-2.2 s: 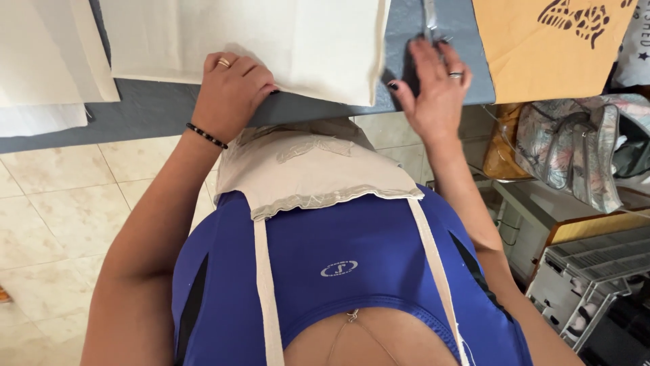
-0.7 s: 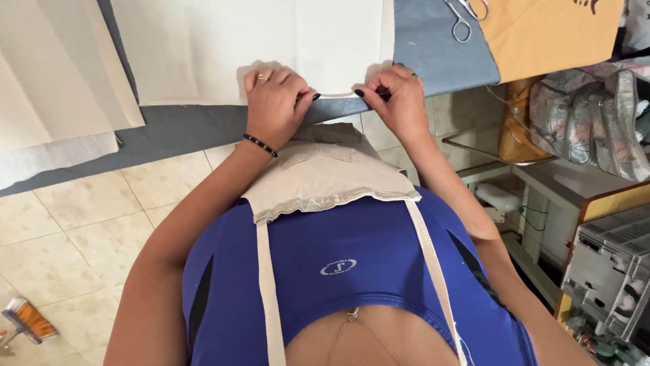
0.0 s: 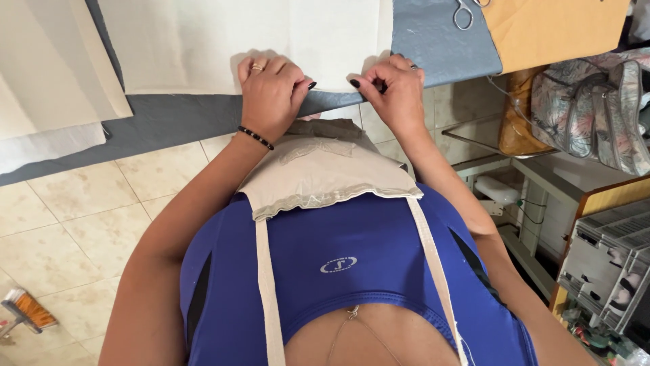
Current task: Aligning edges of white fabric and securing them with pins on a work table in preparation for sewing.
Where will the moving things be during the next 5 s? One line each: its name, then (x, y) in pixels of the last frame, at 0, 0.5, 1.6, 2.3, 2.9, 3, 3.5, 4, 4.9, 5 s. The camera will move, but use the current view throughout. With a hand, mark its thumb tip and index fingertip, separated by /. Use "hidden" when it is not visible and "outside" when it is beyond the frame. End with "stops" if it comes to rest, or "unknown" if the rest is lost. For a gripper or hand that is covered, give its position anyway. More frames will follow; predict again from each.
left hand: (309, 78)/(298, 89) (311, 76)/(294, 83) (324, 107)/(337, 91) (327, 103)/(340, 86) (328, 101)/(343, 89) (328, 102)/(342, 88) (327, 100)/(343, 86) (343, 106)/(354, 83) (342, 100)/(353, 83) (342, 99)/(353, 83)
right hand: (352, 80)/(367, 88) (353, 84)/(367, 90) (353, 84)/(371, 89) (378, 88)/(388, 86) (362, 102)/(364, 84) (368, 96)/(373, 87) (375, 85)/(381, 88) (369, 84)/(381, 87) (395, 87)/(392, 79) (394, 84)/(385, 78)

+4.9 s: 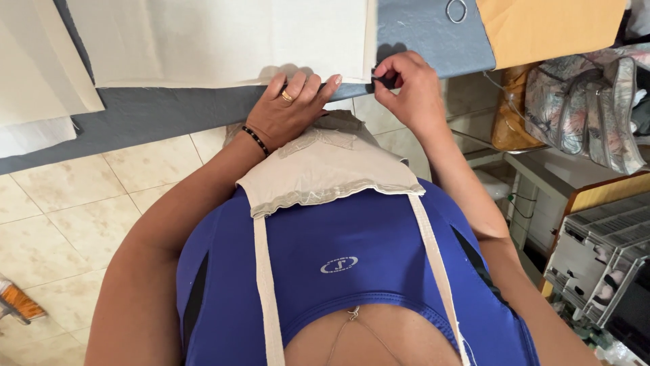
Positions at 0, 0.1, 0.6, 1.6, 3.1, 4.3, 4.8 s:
white fabric panel: (225, 39) (226, 40) (231, 38) (233, 35) (234, 24) (221, 37) (218, 36)
left hand: (326, 95)/(337, 78) (326, 95)/(336, 78) (297, 85)/(299, 80) (274, 78)/(283, 82) (275, 70)/(267, 71) (303, 96)/(323, 75) (296, 93)/(326, 72)
right hand: (382, 83)/(379, 75) (380, 80)/(370, 73) (343, 81)/(337, 80) (342, 88)/(332, 83) (340, 72)/(356, 73) (342, 72)/(344, 74) (344, 70)/(358, 69)

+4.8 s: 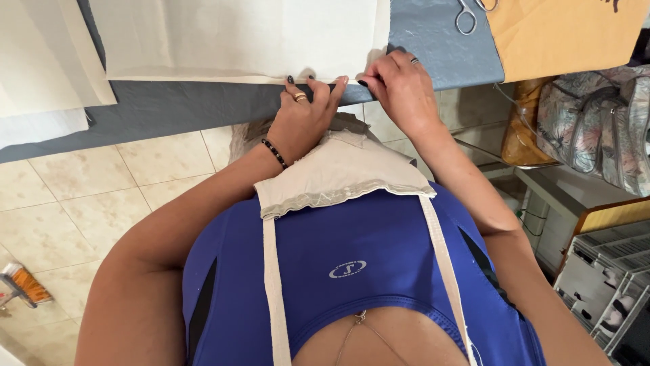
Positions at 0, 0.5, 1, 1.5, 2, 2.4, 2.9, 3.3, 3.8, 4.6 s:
white fabric panel: (242, 39) outside outside outside outside outside outside outside (262, 11) (257, 31)
left hand: (312, 97)/(343, 79) (334, 99)/(351, 79) (354, 118)/(361, 74) (360, 121)/(382, 76) (343, 105)/(361, 80) (317, 98)/(356, 84) (313, 98)/(358, 83) (318, 102)/(356, 83) (333, 98)/(361, 81) (326, 102)/(362, 84)
right hand: (361, 78)/(374, 77) (379, 83)/(388, 82) outside outside outside outside outside outside (403, 83)/(404, 81) (403, 87)/(394, 86)

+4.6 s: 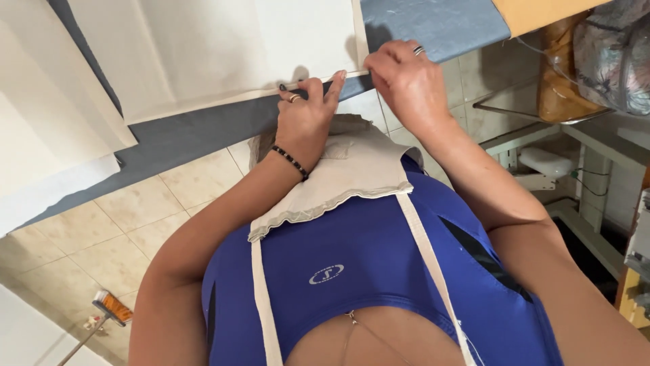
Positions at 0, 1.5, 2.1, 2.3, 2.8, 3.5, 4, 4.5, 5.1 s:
white fabric panel: (223, 46) (229, 51) (229, 54) (229, 56) (227, 55) (225, 57) (227, 60) stops
small sewing pin: (363, 70) (353, 77) (348, 78) (347, 77) (346, 77) (343, 76) (353, 74) hidden hidden
left hand: (312, 98)/(341, 72) (309, 97)/(342, 74) (309, 97)/(337, 72) (308, 97)/(337, 73) (310, 98)/(335, 72) (306, 96)/(337, 71) (310, 97)/(336, 72) (306, 87)/(317, 72) (291, 74)/(301, 82)
right hand: (382, 65)/(373, 66) (374, 68)/(364, 73) (370, 69)/(366, 76) (372, 68)/(365, 77) (366, 68)/(361, 76) (352, 79)/(351, 74) (362, 73)/(367, 71) (340, 81)/(341, 74) (334, 76)/(339, 72)

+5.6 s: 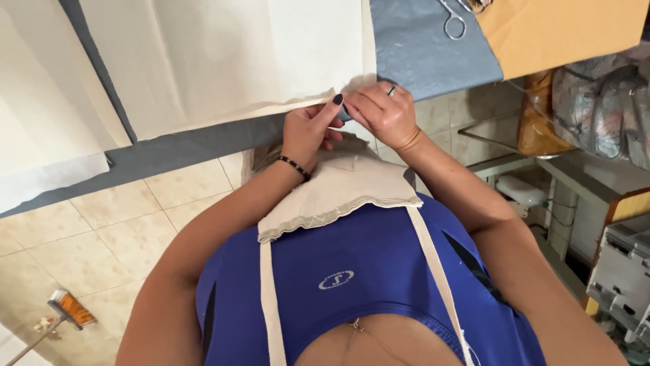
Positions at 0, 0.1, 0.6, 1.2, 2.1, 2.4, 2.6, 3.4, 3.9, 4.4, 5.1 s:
white fabric panel: (234, 56) (233, 50) (233, 49) (234, 63) (236, 45) (234, 39) (237, 30) (242, 11) (248, 61) (251, 68) (245, 46)
small sewing pin: hidden hidden hidden (343, 106) (344, 103) (345, 106) (344, 106) (369, 83) (385, 69) stops
left hand: (339, 100)/(338, 114) (338, 99)/(336, 114) (337, 100)/(338, 123) (333, 101)/(335, 125) (339, 105)/(336, 129) (335, 103)/(334, 129) (340, 105)/(337, 129) (336, 93)/(338, 104) (274, 104)/(285, 102) (274, 91)/(285, 98) (293, 98)/(294, 99)
right hand: (346, 99)/(347, 97) (347, 100)/(348, 98) (354, 89)/(348, 85) (351, 107)/(351, 105) (350, 104)/(349, 100) (349, 106)/(349, 104) (346, 109)/(346, 104) (381, 63)/(382, 74) (318, 95)/(307, 93) (313, 98)/(313, 94) (314, 96)/(314, 94)

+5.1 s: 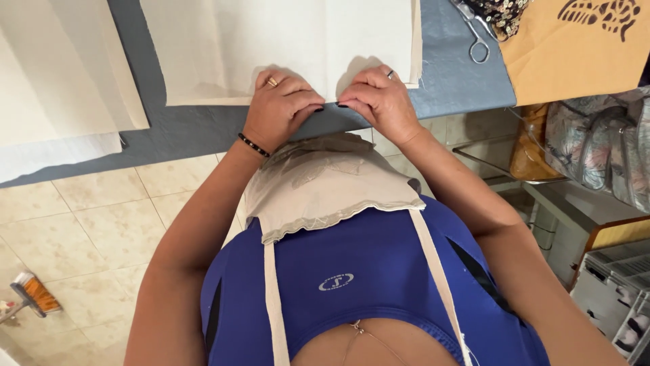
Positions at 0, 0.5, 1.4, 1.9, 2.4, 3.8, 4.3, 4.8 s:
left hand: (322, 102)/(323, 103) (324, 102)/(319, 99) (310, 87)/(300, 101) (310, 85)/(297, 97) (309, 85)/(294, 95) (309, 91)/(299, 98) (310, 92)/(300, 95) (296, 100)/(295, 98)
right hand: (343, 103)/(342, 101) (342, 101)/(346, 98) (350, 91)/(360, 88) (352, 90)/(359, 86) (356, 88)/(347, 95) (386, 100)/(374, 94) (345, 106)/(338, 102) (334, 104)/(324, 101)

